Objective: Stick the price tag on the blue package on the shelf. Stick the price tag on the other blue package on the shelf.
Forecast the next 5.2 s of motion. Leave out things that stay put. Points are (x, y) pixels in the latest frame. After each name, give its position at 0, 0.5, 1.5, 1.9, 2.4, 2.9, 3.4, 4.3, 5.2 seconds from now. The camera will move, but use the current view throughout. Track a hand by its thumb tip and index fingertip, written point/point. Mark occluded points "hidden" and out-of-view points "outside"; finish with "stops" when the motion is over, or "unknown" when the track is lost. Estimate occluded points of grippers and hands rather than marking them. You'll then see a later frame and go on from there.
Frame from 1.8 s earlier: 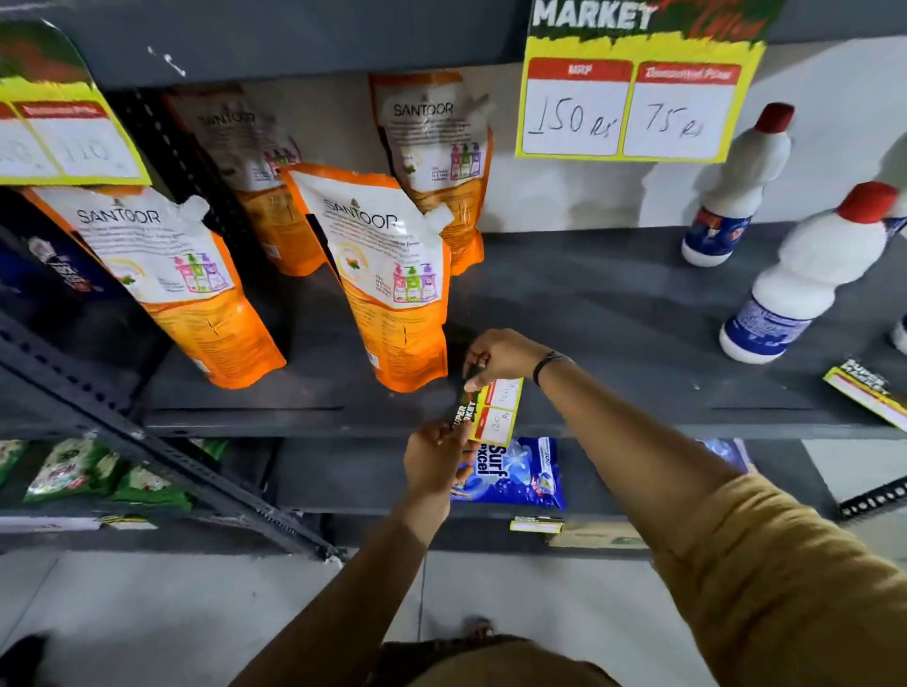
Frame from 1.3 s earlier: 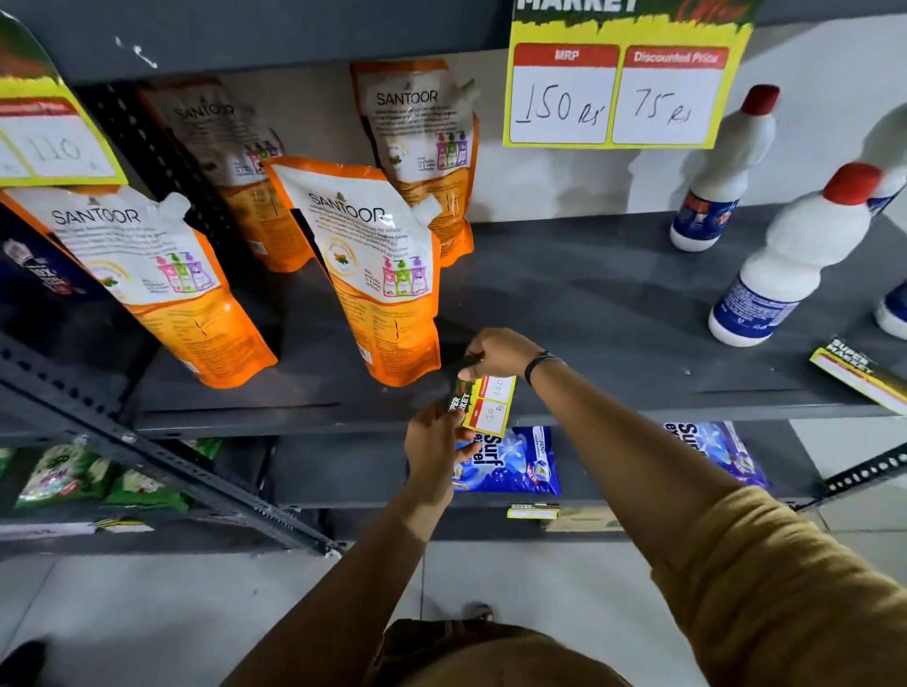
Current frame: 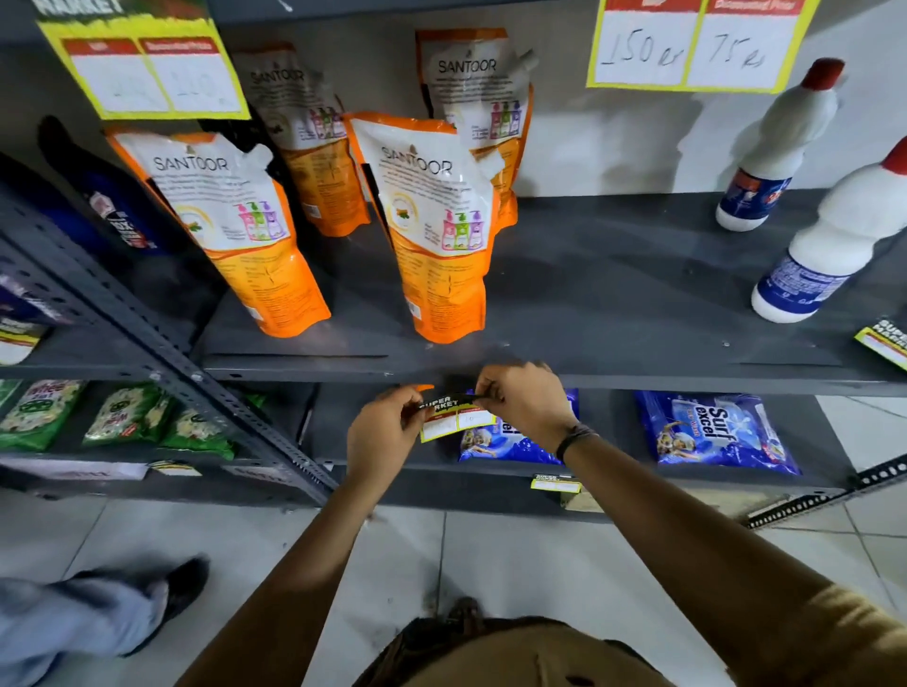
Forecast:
yellow supermarket price tag: (456, 415) (438, 403) (438, 390) (445, 392) (447, 392) (437, 396) stops
yellow price tag marked 160/80: (886, 343) (886, 343) (886, 343) (886, 343) (886, 343) (886, 343) outside outside outside
left hand: (427, 410)/(420, 406) (397, 397)/(395, 395) (401, 377)/(391, 375) (412, 368)/(417, 356) (452, 369)/(443, 367) (755, 375)/(755, 379) (902, 328)/outside (902, 332)/(895, 331) (880, 407)/(871, 409)
right hand: (478, 398)/(480, 391) (464, 387)/(467, 388) (453, 379)/(464, 381) (453, 375)/(469, 371) (526, 376)/(546, 380) (906, 375)/outside outside outside outside

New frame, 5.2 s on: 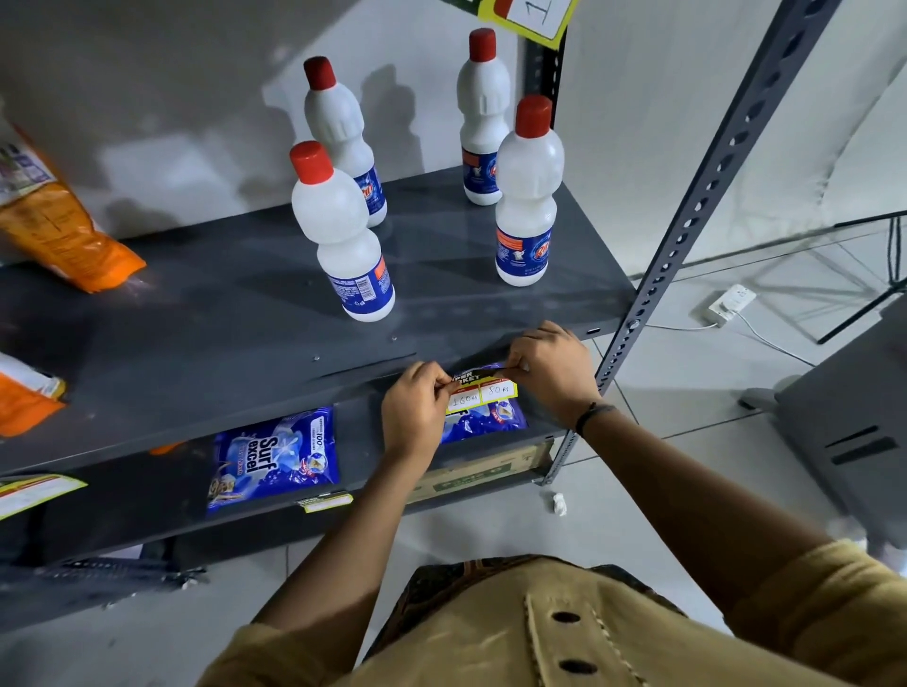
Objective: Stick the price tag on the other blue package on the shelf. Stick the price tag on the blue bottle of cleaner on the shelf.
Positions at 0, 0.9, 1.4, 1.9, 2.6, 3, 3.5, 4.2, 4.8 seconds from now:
yellow price tag marked 160/80: (479, 388) (485, 373) stops
yellow price tag marked 120/90: (522, 16) (522, 16) (522, 16) (522, 16) outside outside outside (501, 3) outside
left hand: (451, 384)/(442, 388) (452, 362)/(443, 363) (464, 346)/(464, 344) (482, 333)/(476, 324) outside outside outside outside outside
right hand: (505, 368)/(516, 365) (503, 354)/(519, 350) (503, 350)/(517, 345) (511, 333)/(520, 325) outside outside outside outside outside

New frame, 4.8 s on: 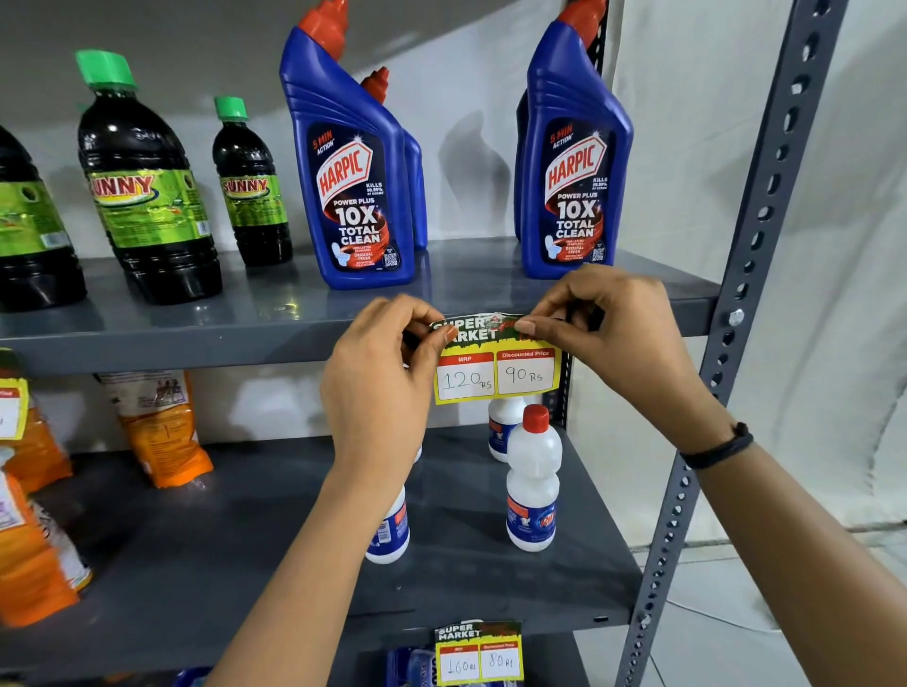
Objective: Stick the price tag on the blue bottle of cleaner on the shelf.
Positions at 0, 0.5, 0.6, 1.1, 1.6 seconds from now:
left hand: (446, 324)/(436, 324) (479, 323)/(448, 309) (492, 320)/(460, 306) (491, 303)/(468, 293) (487, 310)/(469, 300)
right hand: (515, 321)/(531, 321) (515, 321)/(533, 320) (515, 320)/(536, 321) (516, 322)/(537, 308) (525, 319)/(547, 303)

